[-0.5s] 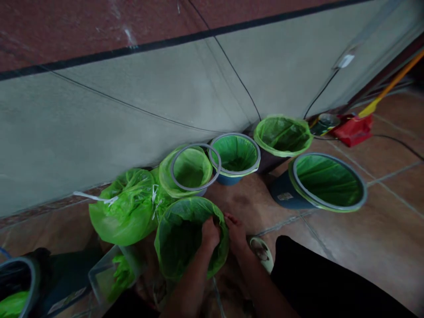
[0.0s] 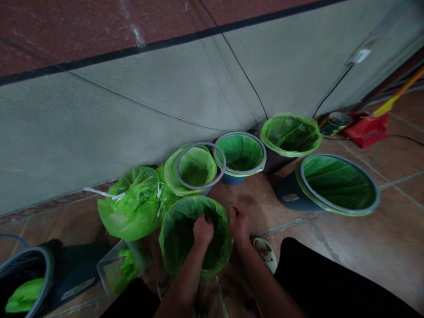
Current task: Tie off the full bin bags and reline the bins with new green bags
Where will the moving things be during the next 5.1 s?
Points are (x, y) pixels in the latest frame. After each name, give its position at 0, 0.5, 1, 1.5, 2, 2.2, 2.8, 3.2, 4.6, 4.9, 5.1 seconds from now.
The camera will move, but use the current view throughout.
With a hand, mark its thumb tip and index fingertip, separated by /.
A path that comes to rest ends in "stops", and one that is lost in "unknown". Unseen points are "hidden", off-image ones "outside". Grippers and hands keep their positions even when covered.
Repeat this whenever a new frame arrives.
green bin bag: (193, 237) (195, 238) (198, 238) (199, 240) (199, 240) (201, 240) (202, 239) (201, 240) stops
right hand: (232, 209)/(229, 207) (216, 203)/(213, 202) (218, 210)/(215, 205) (204, 197)/(202, 195) unknown

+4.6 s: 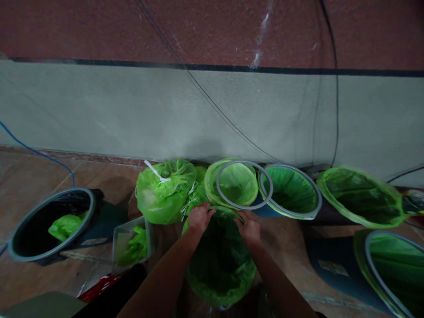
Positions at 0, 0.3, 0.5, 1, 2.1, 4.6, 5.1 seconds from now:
left hand: (214, 212)/(209, 211) (205, 216)/(199, 201) (194, 222)/(186, 210) (201, 218)/(198, 207) (198, 229)/(205, 225) (212, 220)/(216, 215) (196, 215)/(192, 207)

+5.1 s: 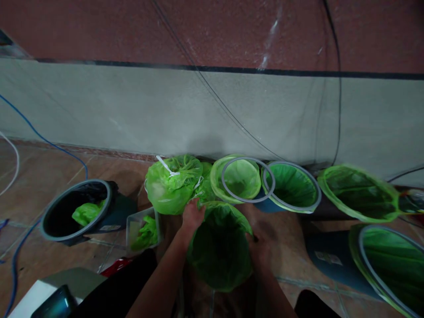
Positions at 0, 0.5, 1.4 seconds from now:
left hand: (203, 206)/(199, 199) (223, 203)/(221, 205) (203, 209)/(195, 196)
right hand: (248, 232)/(247, 233) (233, 206)/(231, 209) (242, 225)/(240, 224)

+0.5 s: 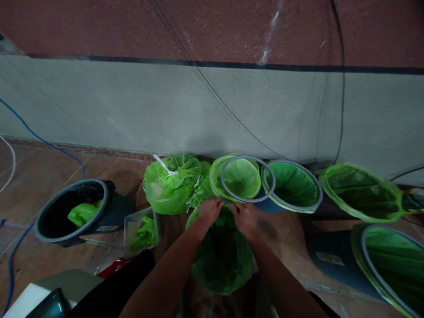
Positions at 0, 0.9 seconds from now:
left hand: (222, 202)/(220, 205) (201, 208)/(194, 196)
right hand: (232, 205)/(230, 208) (241, 224)/(240, 224)

